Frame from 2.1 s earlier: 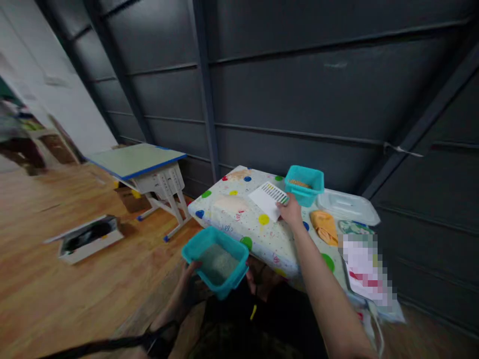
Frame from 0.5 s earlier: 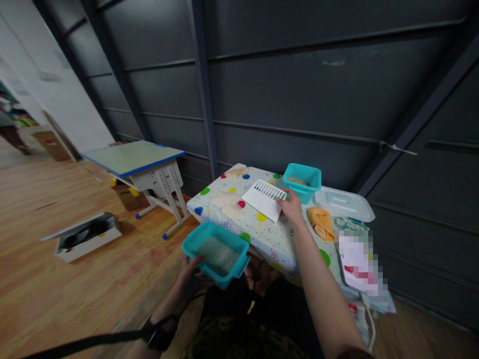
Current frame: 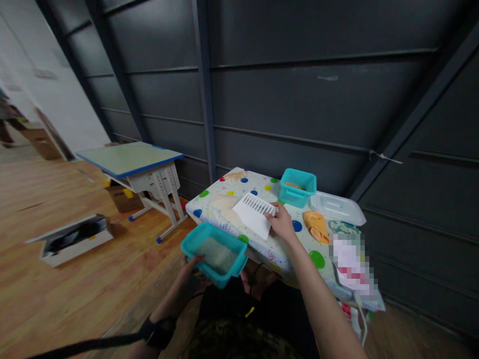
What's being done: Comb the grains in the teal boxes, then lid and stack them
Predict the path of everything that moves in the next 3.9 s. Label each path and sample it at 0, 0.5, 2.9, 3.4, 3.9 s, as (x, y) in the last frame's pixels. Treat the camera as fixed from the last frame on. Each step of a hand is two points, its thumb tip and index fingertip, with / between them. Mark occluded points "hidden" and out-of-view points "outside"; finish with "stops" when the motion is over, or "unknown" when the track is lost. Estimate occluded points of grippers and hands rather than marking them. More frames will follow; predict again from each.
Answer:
teal plastic box of white rice: (215, 253) (215, 254) (209, 248) (206, 247) (204, 247)
white slotted plastic comb scraper: (254, 213) (254, 217) (238, 215) (234, 207) (230, 211)
left hand: (205, 255)/(196, 250) (205, 255)/(197, 250) (198, 247)/(193, 243) (195, 247)/(190, 244) (194, 247)/(188, 243)
right hand: (268, 213)/(270, 206) (267, 218)/(267, 210) (251, 213)/(251, 204) (247, 205)/(247, 197) (243, 210)/(243, 201)

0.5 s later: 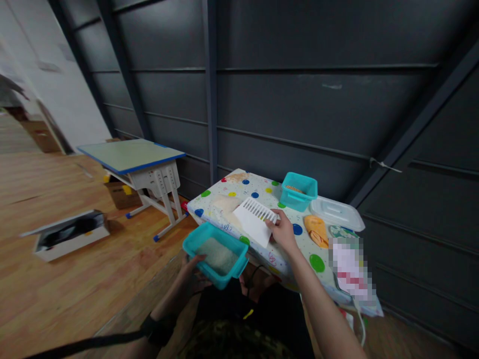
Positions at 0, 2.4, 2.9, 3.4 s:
teal plastic box of white rice: (216, 254) (209, 248) (206, 247) (205, 247)
white slotted plastic comb scraper: (255, 219) (239, 216) (236, 208) (232, 212)
left hand: (206, 256)/(197, 250) (199, 247)/(193, 243) (196, 247)/(190, 244) (195, 246)/(188, 242)
right hand: (268, 221)/(269, 212) (253, 215)/(253, 206) (249, 207)/(249, 198) (245, 211)/(245, 203)

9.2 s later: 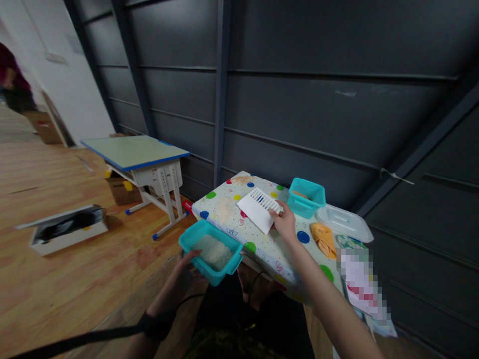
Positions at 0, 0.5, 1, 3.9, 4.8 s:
white slotted plastic comb scraper: (260, 208) (248, 215) (243, 215) hidden (234, 189)
right hand: (271, 210)/(274, 202) (261, 217)/(263, 208) (256, 215)/(257, 206) unknown

